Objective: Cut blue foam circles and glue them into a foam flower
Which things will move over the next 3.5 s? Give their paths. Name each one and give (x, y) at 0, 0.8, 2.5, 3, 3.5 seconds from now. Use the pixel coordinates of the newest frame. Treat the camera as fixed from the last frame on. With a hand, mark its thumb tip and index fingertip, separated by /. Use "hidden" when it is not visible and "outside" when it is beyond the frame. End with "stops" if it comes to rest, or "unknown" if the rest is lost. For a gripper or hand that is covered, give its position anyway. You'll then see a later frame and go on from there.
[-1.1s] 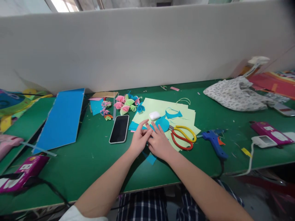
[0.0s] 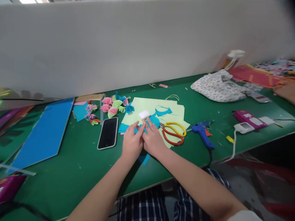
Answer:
blue foam circle: (154, 122) (154, 122) (138, 137) (142, 136) (141, 133)
right hand: (143, 135)/(137, 126) (145, 131)/(140, 125) (140, 133)/(135, 129) (141, 145)/(138, 128) (142, 133)/(136, 124)

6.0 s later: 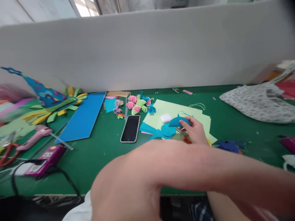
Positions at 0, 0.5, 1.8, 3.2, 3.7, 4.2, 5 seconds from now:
blue foam circle: (178, 122) (184, 119) (176, 119) (177, 125) (177, 123) (173, 120) (173, 119)
right hand: (179, 120)/(182, 119) (186, 116)/(189, 115) unknown

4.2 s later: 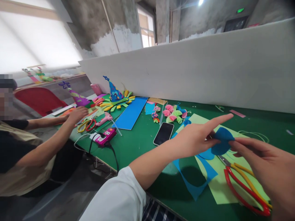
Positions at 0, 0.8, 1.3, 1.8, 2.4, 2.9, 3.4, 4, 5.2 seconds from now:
blue foam circle: (222, 141) (222, 139) (225, 139) (222, 141) (221, 133) (227, 139) (229, 138) (243, 137) (230, 142)
left hand: (220, 141)/(232, 115) (221, 141)/(231, 116) (225, 142)/(232, 116) (224, 143)/(220, 143) (227, 135)/(222, 135) (231, 139)/(228, 137) (234, 137)/(226, 138) (241, 143)/(236, 118) (226, 139)/(225, 123)
right hand: (232, 145)/(234, 144) (230, 144)/(232, 142) (231, 144)/(233, 141) (229, 143)/(229, 142) (233, 140)/(229, 137) (235, 141)/(230, 140) (242, 148)/(234, 142) (248, 144)/(246, 143) (246, 150)/(237, 149)

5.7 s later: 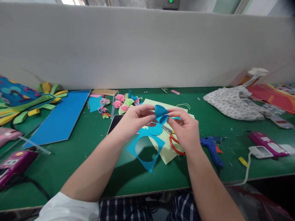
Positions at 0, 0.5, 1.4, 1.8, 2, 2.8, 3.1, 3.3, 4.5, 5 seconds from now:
blue foam circle: (161, 112) (162, 113) (154, 123) (155, 125) (150, 123) (159, 116) (156, 119) (156, 119) (144, 128) (154, 107)
red and yellow scissors: (175, 141) (175, 141) (175, 141) (175, 141) (175, 141) (175, 141) (175, 141) (175, 141) (174, 139) (202, 103)
left hand: (158, 116)/(162, 108) (163, 120)/(162, 102) (154, 122)/(157, 115) (153, 126)/(157, 118) (150, 121)/(152, 116) (154, 119)/(155, 111) (156, 116)/(158, 110) (156, 121)/(156, 110) (146, 125)/(142, 117) (156, 104)/(152, 93)
right hand: (167, 118)/(165, 117) (165, 116)/(167, 117) (166, 117)/(165, 116) (160, 123)/(159, 116) (160, 125)/(159, 119) (164, 116)/(164, 115) (159, 120)/(163, 113) (160, 120)/(164, 112) (182, 143)/(176, 128) (188, 121)/(206, 99)

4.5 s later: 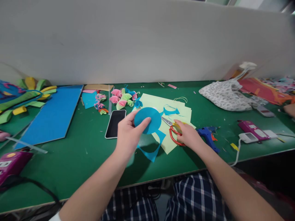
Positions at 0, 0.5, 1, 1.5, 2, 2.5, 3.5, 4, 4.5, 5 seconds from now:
blue foam circle: (148, 120) (158, 99) (158, 100) (158, 100) (158, 100) (158, 101) (155, 99) (153, 98) (149, 99) (146, 98)
red and yellow scissors: (176, 130) (213, 89) (182, 115) (177, 118) (174, 119) (174, 119) (172, 120) (171, 121) (169, 121) (168, 123)
left hand: (150, 117)/(144, 110) (160, 95)/(155, 85) (159, 99)/(154, 87) (160, 99)/(154, 91) (161, 99)/(155, 92) (161, 99)/(155, 91) (158, 98)/(154, 88) (158, 97)/(153, 85) (154, 97)/(150, 83) (150, 97)/(143, 74)
right hand: (181, 134)/(175, 120) (192, 110)/(207, 89) (175, 140)/(168, 113) (171, 143)/(165, 117) (170, 141)/(165, 116) (169, 139)/(165, 118) (168, 137)/(164, 121) (167, 136)/(164, 123) (164, 137)/(162, 123) (164, 140)/(162, 125)

